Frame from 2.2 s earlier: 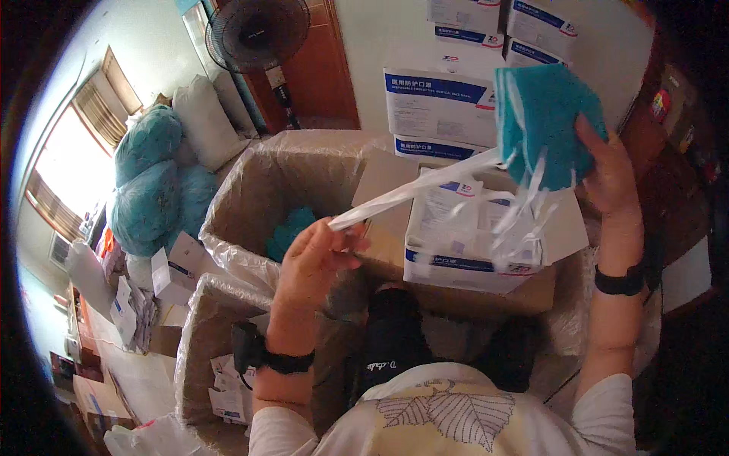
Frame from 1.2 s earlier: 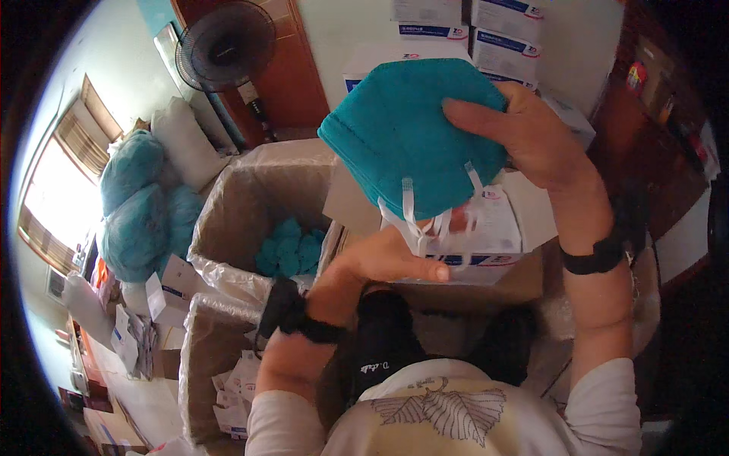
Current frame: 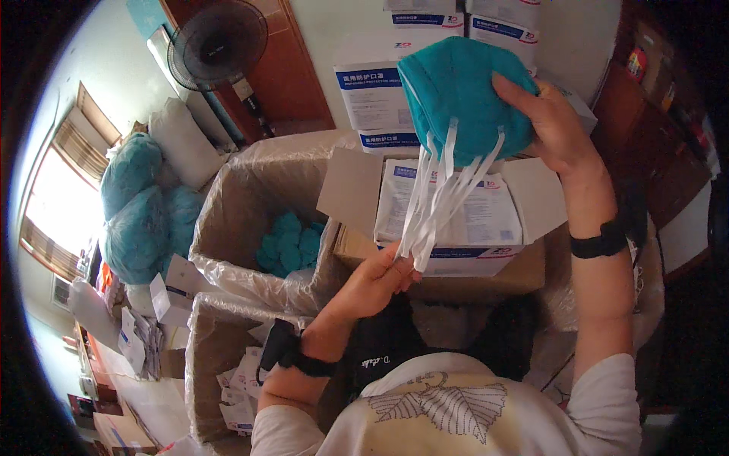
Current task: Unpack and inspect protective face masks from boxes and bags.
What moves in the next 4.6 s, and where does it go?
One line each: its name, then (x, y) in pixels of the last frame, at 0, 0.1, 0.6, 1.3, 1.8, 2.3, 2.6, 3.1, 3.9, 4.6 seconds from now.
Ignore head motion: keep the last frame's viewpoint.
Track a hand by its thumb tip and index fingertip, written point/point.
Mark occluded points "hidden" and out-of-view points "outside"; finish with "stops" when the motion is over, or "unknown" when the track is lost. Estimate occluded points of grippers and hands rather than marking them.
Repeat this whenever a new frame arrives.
stack of teal face masks: (465, 100) (468, 102) (453, 113) (457, 120) (455, 131) (455, 147) (330, 289) (353, 284) (404, 321) (381, 289)
bunch of white elastic straps: (433, 205) (435, 204) (430, 211) (433, 215) (431, 227) (411, 240) (369, 314) (372, 307) (380, 306) (375, 303)
left hand: (407, 256)/(422, 254) (409, 255)/(426, 257) (428, 256)/(434, 262) (425, 275)/(434, 280) (418, 291)/(433, 290) (392, 308)/(395, 304) (337, 310)/(373, 336) (362, 302)/(380, 288) (367, 289)/(384, 286) (369, 292)/(386, 309)
right hand: (502, 80)/(481, 84) (501, 81)/(481, 84) (494, 91)/(469, 98) (491, 99)/(471, 109) (487, 108)/(466, 111) (476, 131)/(457, 138) (379, 284)/(377, 298) (378, 329)/(381, 307) (394, 303)/(396, 307) (401, 324)/(410, 344)

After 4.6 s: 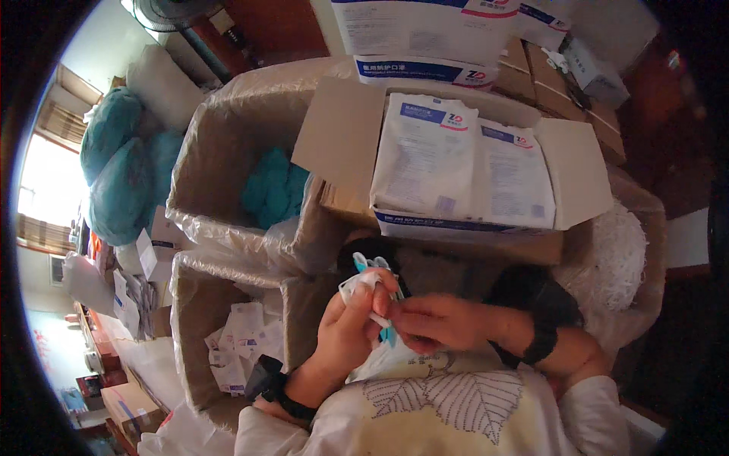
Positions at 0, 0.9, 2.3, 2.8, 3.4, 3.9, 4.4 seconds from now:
stack of teal face masks: (376, 279) (390, 265) hidden (409, 293) (310, 261) hidden hidden
bunch of white elastic straps: (367, 294) (377, 293) (349, 271) (380, 312) (321, 276) (357, 275) (361, 285)
left hand: (360, 283)/(381, 306) (359, 268)/(381, 289) (341, 259)/(364, 247) (361, 290)/(369, 326) (287, 260)/(301, 269) (333, 258)/(354, 255) (338, 260)/(367, 266)
right hand: (399, 324)/(408, 343) (402, 324)/(409, 336) (357, 279)/(359, 283) (419, 360)/(434, 359) (438, 310)/(449, 328) (366, 297)/(364, 285) (373, 297)/(371, 290)

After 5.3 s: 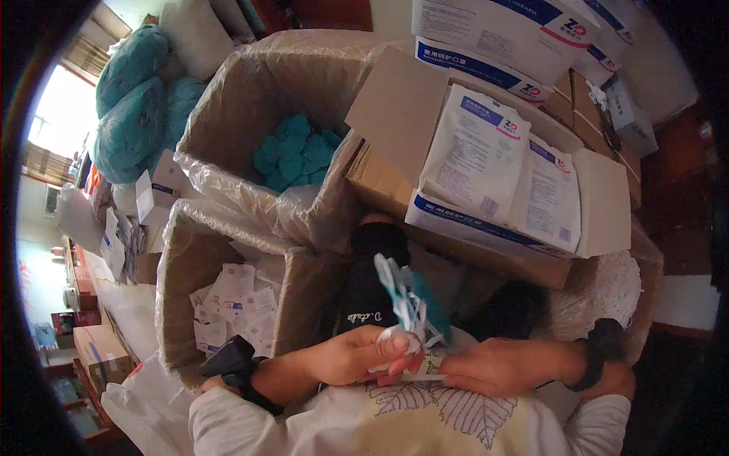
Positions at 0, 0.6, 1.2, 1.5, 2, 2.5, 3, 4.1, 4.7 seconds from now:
stack of teal face masks: (412, 299) (351, 294) (346, 256) (344, 238) (345, 239) (418, 278) (391, 318) (351, 262) (422, 257)
bunch of white elastic straps: (404, 340) (346, 273) (378, 256) (375, 249) (378, 251) (404, 313) (405, 344) (386, 272) (379, 260)
left hand: (403, 335)/(394, 374) (321, 239)/(335, 250) (366, 234)/(382, 240) (352, 230)/(370, 237) (356, 230)/(381, 236) (385, 289)/(388, 317) (406, 325)/(402, 359) (368, 247)/(396, 245) (359, 240)/(380, 241)
right hand: (448, 387)/(454, 382) (447, 332)/(448, 348) (382, 284)/(382, 260) (384, 272)/(385, 262) (384, 279)/(383, 258) (423, 363)/(432, 358) (453, 387)/(460, 384) (391, 277)/(382, 275) (393, 289)/(391, 277)

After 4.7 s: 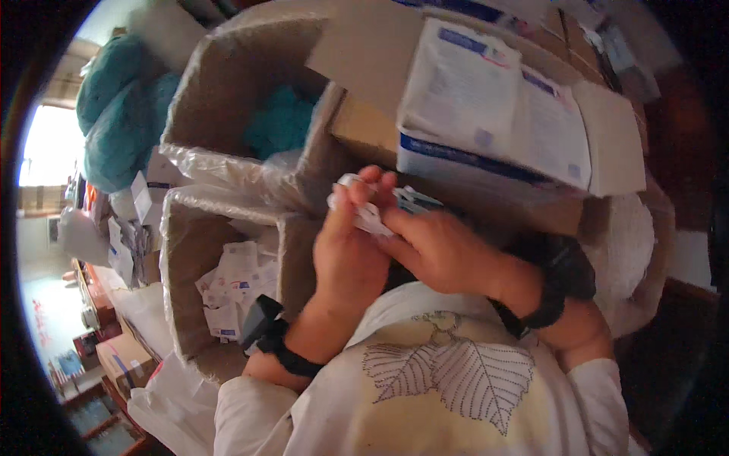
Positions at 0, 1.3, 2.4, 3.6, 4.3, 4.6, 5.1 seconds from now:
stack of teal face masks: (412, 202) (401, 278) (411, 279) (416, 301) (375, 290) (365, 284) (366, 306)
bunch of white elastic straps: (364, 211) (392, 221) (408, 228) (443, 306) (526, 344) (505, 211) (421, 274)
left hand: (338, 191)/(361, 188) (274, 212)/(295, 194) (404, 257)/(409, 265) (412, 283)/(394, 291) (377, 266)/(389, 273) (377, 247)/(394, 262) (378, 254)/(404, 263)
right hand: (385, 242)/(383, 229) (416, 255)/(411, 245) (420, 257)/(422, 243) (454, 318)/(460, 313) (528, 346)/(531, 346) (491, 251)/(485, 227) (411, 291)/(406, 269)

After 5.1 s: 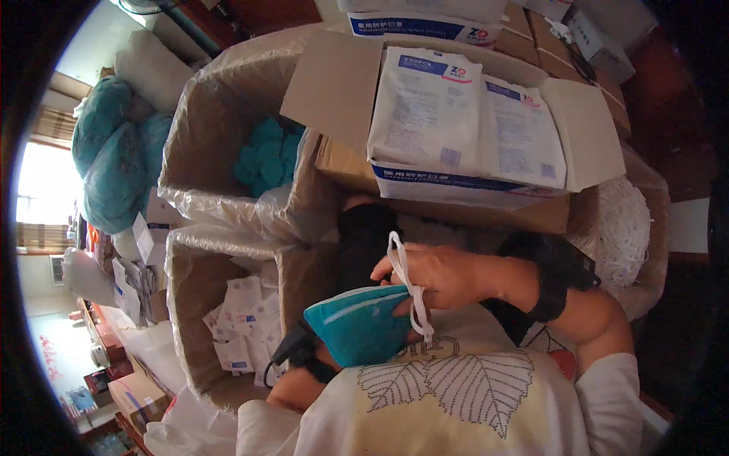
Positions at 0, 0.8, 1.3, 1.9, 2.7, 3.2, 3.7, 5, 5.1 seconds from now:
stack of teal face masks: (362, 325) (409, 312) (399, 319) (264, 160) hidden hidden hidden hidden hidden
bunch of white elastic straps: (410, 291) (422, 262) (584, 285) (558, 279) hidden hidden hidden hidden hidden
stack of white mask packets: (427, 108) (427, 108) (427, 108) (427, 108) (427, 108) (431, 92) (417, 78) (431, 86) (430, 87)
left hand: (370, 276)/(394, 282) (393, 268)/(400, 277) (391, 282)/(399, 300) (219, 158)/(248, 157) (360, 129)/(364, 109) (424, 173)/(404, 115) (408, 148)/(393, 96) (424, 167)/(424, 109) (423, 167)/(423, 108)
right hand: (402, 308)/(396, 287) (413, 261)/(401, 256) (551, 271)/(536, 283) (577, 280)/(568, 263) (500, 121)/(505, 133) (476, 95)/(464, 85) (475, 94)/(460, 87) (455, 95)/(443, 105) (453, 97)/(445, 103)

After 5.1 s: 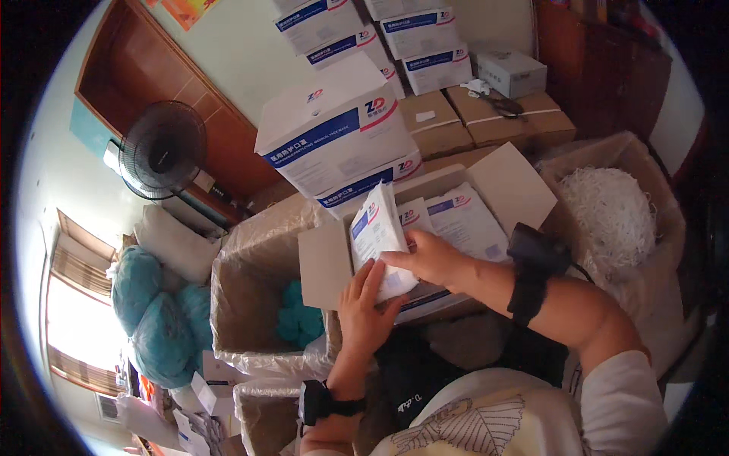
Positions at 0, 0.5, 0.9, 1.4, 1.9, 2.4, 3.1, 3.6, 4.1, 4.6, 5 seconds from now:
stack of white mask packets: (380, 242) (362, 248) (357, 307) (416, 391) (418, 397) (415, 404) (414, 398) (421, 399) (429, 392) (427, 395) (418, 399)
left hand: (398, 300)/(379, 263) (341, 281)/(356, 261) (360, 342)/(357, 323) (406, 384)/(399, 369) (403, 379)/(397, 376) (410, 376)/(413, 381) (407, 374)/(402, 377) (417, 371)/(410, 379) (413, 368)/(409, 374) (409, 370)/(409, 375) (397, 373)/(403, 381)
right hand: (392, 248)/(394, 249) (416, 268)/(409, 244) (413, 314)/(412, 299) (421, 380)/(417, 368) (421, 370)/(418, 355) (430, 381)/(432, 375) (429, 382)/(429, 372) (435, 389)/(435, 387) (457, 378)/(461, 369) (425, 376)/(428, 368) (465, 381)/(461, 376)

